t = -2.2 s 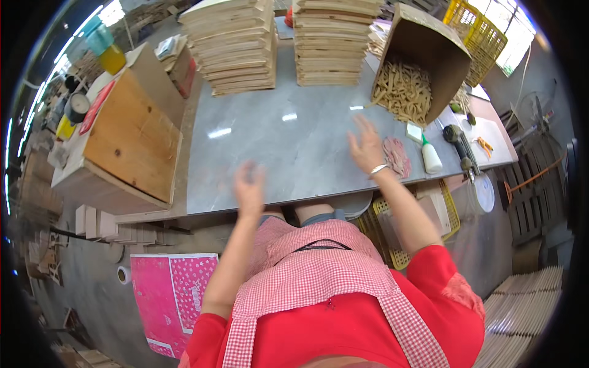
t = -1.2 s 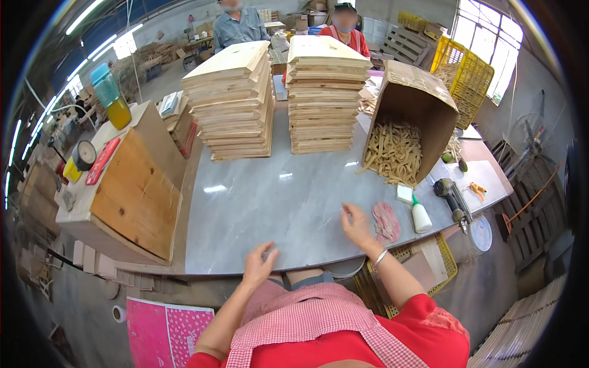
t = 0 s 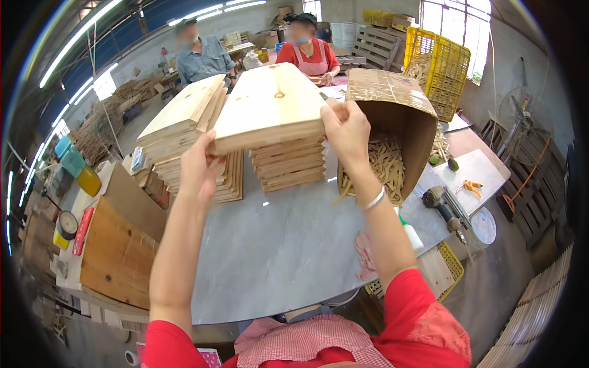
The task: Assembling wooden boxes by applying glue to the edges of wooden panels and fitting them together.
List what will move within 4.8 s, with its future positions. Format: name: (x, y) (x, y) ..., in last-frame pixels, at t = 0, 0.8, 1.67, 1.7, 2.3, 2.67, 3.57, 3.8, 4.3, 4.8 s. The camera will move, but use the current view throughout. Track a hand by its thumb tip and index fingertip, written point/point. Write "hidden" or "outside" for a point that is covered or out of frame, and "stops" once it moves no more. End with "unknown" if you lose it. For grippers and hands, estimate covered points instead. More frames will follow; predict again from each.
bunch of pale wooden panels: (271, 106) (257, 226) (252, 280) (251, 281) (252, 280) (225, 282) (238, 287) (236, 291) (243, 270) (211, 282)
left hand: (211, 132)/(215, 135) (235, 283)/(238, 266) (225, 321)/(227, 312) (225, 321)/(227, 313) (242, 328)/(225, 320) (219, 336)/(196, 325) (241, 340)/(242, 331) (246, 342)/(246, 330) (248, 337)/(247, 325) (213, 333)/(200, 322)
right hand: (325, 109)/(333, 113) (316, 299)/(318, 278) (299, 277)/(299, 267) (298, 271)/(298, 261) (266, 223)/(271, 217) (250, 206)/(254, 193) (284, 230)/(281, 213) (214, 240)/(189, 219) (195, 337)/(175, 334) (356, 250)/(358, 233)

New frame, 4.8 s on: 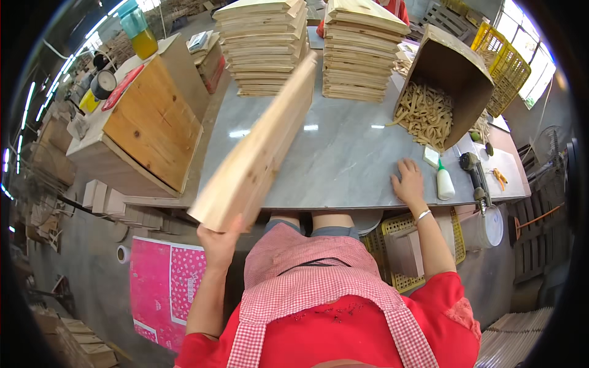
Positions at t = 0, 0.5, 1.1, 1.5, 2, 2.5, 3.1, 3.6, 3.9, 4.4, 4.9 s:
bunch of pale wooden panels: (258, 152) (314, 179) (310, 175) (303, 180) (303, 169) (305, 166) (304, 170) (302, 165) (307, 166) (315, 163) (304, 167)
left hand: (238, 216)/(225, 202) (270, 205)/(272, 201) (274, 225)/(274, 222) (263, 229)/(261, 226) (272, 208)/(271, 211) (275, 205)/(271, 209) (276, 208)/(273, 210) (276, 205)/(271, 206) (240, 188)/(231, 185) (298, 15)/(288, 11) (241, 17)/(220, 22)
right hand: (394, 176)/(399, 160) (398, 164)/(401, 155) (336, 120)/(342, 116) (338, 139)/(344, 129) (332, 123)/(334, 119) (334, 120)/(338, 114) (334, 123)/(338, 121) (336, 120)/(339, 116) (337, 125)/(342, 117) (342, 124)/(346, 115) (337, 123)/(341, 114)

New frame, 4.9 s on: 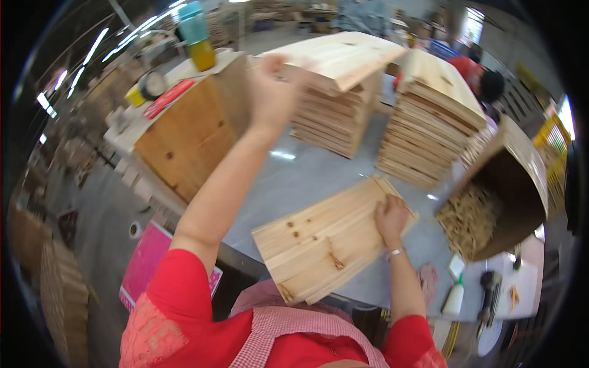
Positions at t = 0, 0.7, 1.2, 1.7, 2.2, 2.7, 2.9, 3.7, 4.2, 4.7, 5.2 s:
bunch of pale wooden panels: (329, 239) (338, 244) (348, 264) (348, 264) (351, 261) (351, 258) (335, 238) (348, 272) (347, 262) stops
bunch of pale wooden panels: (331, 57) (304, 174) (293, 247) (259, 242) (280, 246) (279, 248) (256, 214) (300, 248) (282, 252) (294, 237) (300, 236)
left hand: (310, 67)/(288, 62) (232, 194)/(246, 180) (239, 266)/(247, 258) (209, 266)/(194, 244) (229, 280)/(235, 272) (240, 277)/(249, 268) (220, 243)/(215, 227) (242, 249)/(247, 245) (225, 270)/(229, 265) (238, 258)/(241, 252) (242, 250)/(245, 245)
right hand: (380, 204)/(388, 196) (389, 202)/(394, 196) (394, 192)/(398, 187) (349, 170)/(360, 155) (382, 213)/(383, 197) (386, 229)/(394, 211) (384, 228)/(393, 211) (380, 208)/(387, 195) (353, 213)/(369, 201) (361, 200)/(373, 195) (370, 205)/(376, 204)

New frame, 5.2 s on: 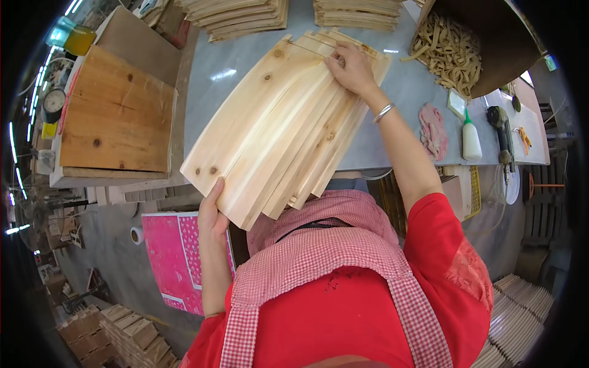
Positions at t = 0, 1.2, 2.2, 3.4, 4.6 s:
white glue bottle with green nozzle: (470, 140) (470, 140) (470, 128) (381, 40) (352, 34)
left hand: (220, 180)/(222, 173) (204, 177)/(184, 174) (306, 91)/(307, 73) (309, 91)/(309, 75) (312, 95)/(312, 77)
right hand: (327, 60)/(333, 58) (330, 62)/(335, 60) (461, 117)/(476, 115) (378, 35)/(394, 35) (349, 29)/(367, 28)

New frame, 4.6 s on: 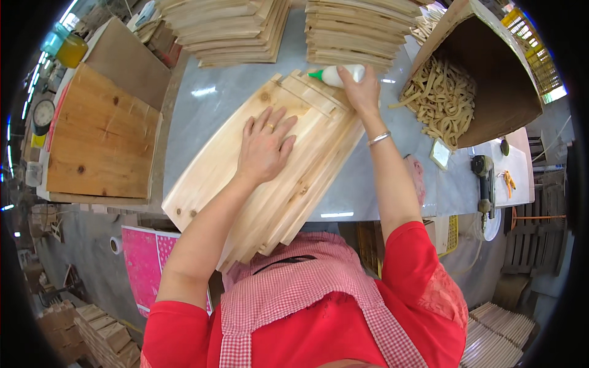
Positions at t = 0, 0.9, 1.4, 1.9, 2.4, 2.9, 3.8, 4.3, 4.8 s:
white glue bottle with green nozzle: (341, 75) (397, 115) (358, 78) (323, 80) (375, 105) (302, 80) (375, 134) (338, 186) (267, 268)
right hand: (339, 69)/(358, 68) (389, 116)/(409, 108) (361, 75)/(374, 77) (323, 79)/(345, 68) (379, 102)/(395, 93) (304, 77)/(326, 65) (386, 130)/(389, 133) (349, 177)/(361, 171) (273, 268)/(284, 246)

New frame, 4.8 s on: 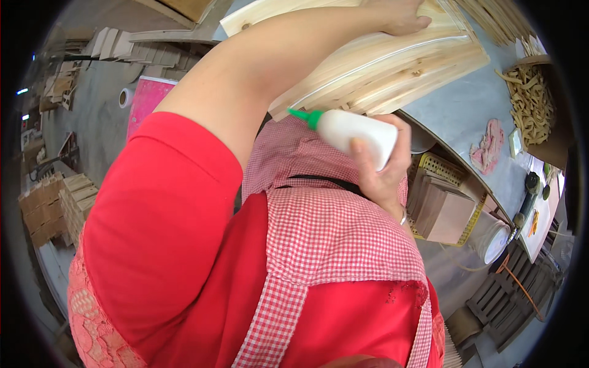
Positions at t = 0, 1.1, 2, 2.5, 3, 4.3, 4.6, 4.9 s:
white glue bottle with green nozzle: (352, 134) (446, 111) (455, 121) (471, 143) (463, 159) (484, 109) (522, 146) (530, 146)
pink rag: (487, 146) (487, 146) (507, 128) (512, 121) (516, 157) (499, 156) stops
left hand: (428, 20)/outside (460, 138)/(456, 114) (459, 147)/(448, 122) (470, 180)/(467, 144) (469, 191)/(469, 161) (487, 134)/(480, 107) (442, 39)/(440, 19) (399, 20)/(402, 6)
right hand: (352, 141)/(378, 120) (477, 132)/(476, 123) (498, 135)/(498, 135) (479, 142)/(488, 136) (506, 143)/(518, 130) (493, 138)/(485, 121) (531, 168)/(528, 146) (542, 177)/(543, 155)

